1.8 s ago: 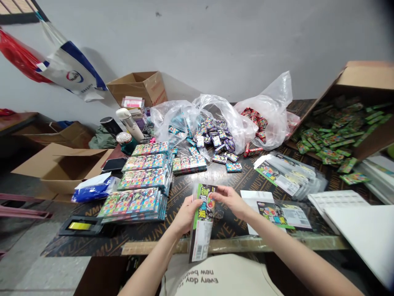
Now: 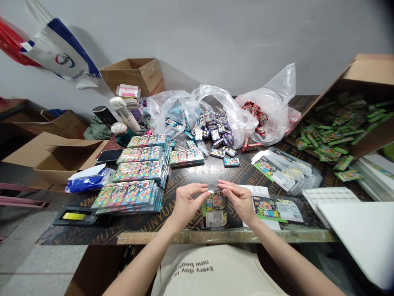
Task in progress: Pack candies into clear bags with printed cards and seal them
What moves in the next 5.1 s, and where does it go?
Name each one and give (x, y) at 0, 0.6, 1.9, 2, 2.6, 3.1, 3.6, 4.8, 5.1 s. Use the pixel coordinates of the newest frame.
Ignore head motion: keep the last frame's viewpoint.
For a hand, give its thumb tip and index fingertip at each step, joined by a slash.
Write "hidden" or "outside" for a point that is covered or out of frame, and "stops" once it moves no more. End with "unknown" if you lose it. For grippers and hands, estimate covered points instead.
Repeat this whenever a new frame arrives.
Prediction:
clear package with printed card: (214, 210) (217, 209) (192, 189) (195, 191) (194, 192) (195, 195) (197, 201) (198, 199) (198, 197)
blue candy box: (231, 162) (231, 162) (222, 174) (221, 178) (216, 187) hidden hidden hidden hidden
purple candy box: (218, 153) (218, 153) (218, 153) (218, 153) (218, 153) (215, 153) (217, 188) (221, 197) (219, 193)
left hand: (211, 195)/(211, 194) (211, 199)/(213, 199) (205, 197)/(205, 173) (206, 200)/(206, 175) (206, 203)/(203, 174) (207, 206)/(207, 180) (216, 192)/(216, 188) (207, 210)/(207, 183) (206, 206)/(205, 181)
right hand: (223, 191)/(219, 187) (228, 195)/(223, 191) (223, 183)/(225, 163) (225, 190)/(221, 170) (220, 199)/(223, 174) (218, 161)/(216, 151) (225, 193)/(217, 174) (222, 209)/(219, 185) (222, 193)/(223, 179)

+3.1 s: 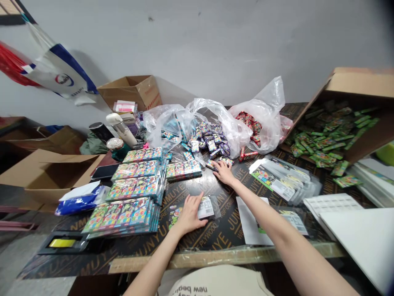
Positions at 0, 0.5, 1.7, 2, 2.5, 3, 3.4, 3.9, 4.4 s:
purple candy box: (212, 165) (215, 205) (220, 212) (218, 208) hidden hidden hidden hidden hidden
red candy box: hidden hidden hidden (248, 157) (247, 154) (223, 180) (211, 208) (214, 212) (212, 212)
red candy box: hidden hidden hidden (254, 155) (254, 153) (240, 179) (239, 185) stops
left hand: (206, 223)/(205, 194) (214, 207)/(214, 202) (206, 227)/(205, 197) (205, 222)/(203, 195) (203, 221)/(204, 196) (205, 223)/(204, 198) (209, 205)/(207, 200) (209, 208)/(216, 211) (211, 213)/(214, 215)
right hand: (215, 172)/(213, 162) (223, 209)/(214, 189) (222, 225)/(217, 199) (221, 208)/(222, 192) (241, 154)/(251, 147) (228, 180)/(226, 183) (216, 204)/(209, 203) (213, 214)/(212, 198) (216, 227)/(213, 198)

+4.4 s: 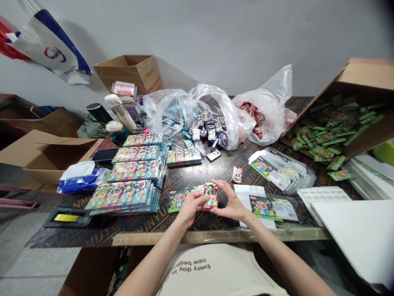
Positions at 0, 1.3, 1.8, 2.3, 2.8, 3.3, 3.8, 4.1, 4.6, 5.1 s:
clear package with printed card: (187, 198) (204, 189) (204, 189) (204, 189) (195, 197) (191, 201) (190, 201) (185, 202) (185, 202) (190, 201)
red candy box: (211, 196) (215, 192) (213, 190) (210, 188) (214, 193) (211, 195) hidden hidden hidden hidden
green candy box: hidden hidden hidden (297, 158) (215, 173) (208, 173) (207, 173) (200, 188) (211, 204) (215, 198)
green candy box: hidden hidden hidden (303, 149) (223, 182) (220, 180) stops
left hand: (210, 196)/(213, 198) (205, 198)/(213, 184) unknown
right hand: (214, 209)/(213, 183) (291, 158)/(300, 154) (329, 160)/(342, 166) (301, 153)/(297, 155) (225, 174)/(227, 167) (212, 196)/(208, 195) (211, 182)/(212, 168) (203, 200)/(205, 182) (214, 215)/(208, 188) (217, 213)/(209, 186)

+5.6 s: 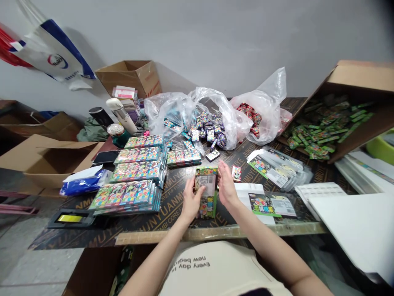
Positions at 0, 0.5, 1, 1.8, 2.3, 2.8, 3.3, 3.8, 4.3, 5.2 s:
clear package with printed card: (206, 193) (209, 202) (212, 203) (215, 201) (214, 201) (213, 203) (213, 205) (214, 203) (201, 194) (210, 195)
left hand: (204, 186)/(197, 174) (201, 179)/(203, 180) (208, 183)/(206, 181) (208, 184)/(213, 183) (206, 185)/(214, 183) (206, 185)/(212, 183) (206, 188)/(209, 188) (210, 185)/(211, 182) (198, 199)/(209, 187) (206, 182)/(208, 176)
right hand: (221, 167)/(220, 160) (219, 177)/(219, 169) (220, 180)/(217, 178) (251, 177)/(249, 173) (251, 183)/(252, 185) (253, 175)/(254, 177) (211, 183)/(214, 184) (209, 178)/(210, 172) (257, 182)/(257, 182) (257, 178)/(256, 176)

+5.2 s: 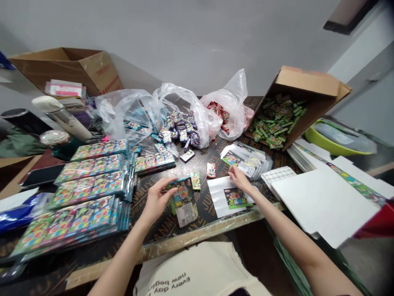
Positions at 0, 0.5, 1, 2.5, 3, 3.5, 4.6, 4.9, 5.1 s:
clear package with printed card: (183, 201) (185, 211) (185, 212) (155, 158) stops
clear package with printed card: hidden hidden hidden (240, 162) (238, 165) (238, 165) (160, 216) (163, 228) (161, 224)
left hand: (177, 188)/(180, 180) (183, 192)/(185, 188) (182, 194)/(185, 192) (164, 167)/(168, 158) (184, 196)/(185, 182) (179, 207)/(181, 193) (164, 200)/(181, 195) (174, 212)/(185, 196) (173, 212)/(182, 196)
right hand: (229, 173)/(228, 172) (191, 186)/(191, 174) (187, 178)/(192, 179) (223, 172)/(222, 167) (242, 171)/(239, 162) (244, 172)/(239, 161) (179, 198)/(177, 182) (177, 204)/(185, 195) (181, 217)/(178, 199)

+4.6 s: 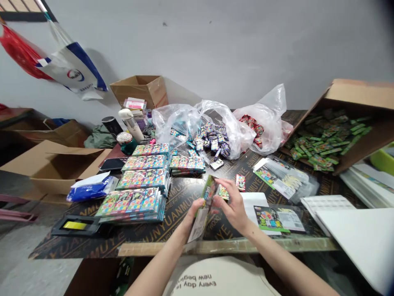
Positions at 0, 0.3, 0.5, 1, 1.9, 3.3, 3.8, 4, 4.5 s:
clear package with printed card: (203, 210) (204, 222) (203, 217) (203, 209) (217, 210) (222, 213) (212, 212) (204, 196) (201, 203)
green candy box: (223, 193) (223, 193) (223, 193) (223, 193) (223, 193) (223, 193) (226, 184) (232, 173) (232, 173)
left hand: (202, 199)/(215, 198) (211, 212)/(219, 200) (211, 211)/(217, 199) (203, 198)/(203, 207) (213, 205)/(215, 196) (217, 204)/(217, 204) (198, 196)/(197, 196) (183, 186)/(181, 185) (216, 227)/(213, 196)
right hand: (216, 199)/(215, 184) (214, 205)/(220, 198) (217, 218)/(213, 201) (208, 197)/(206, 196) (228, 184)/(218, 183) (228, 198)/(224, 200) (227, 191)/(219, 186) (220, 190)/(217, 180) (208, 184)/(209, 175)

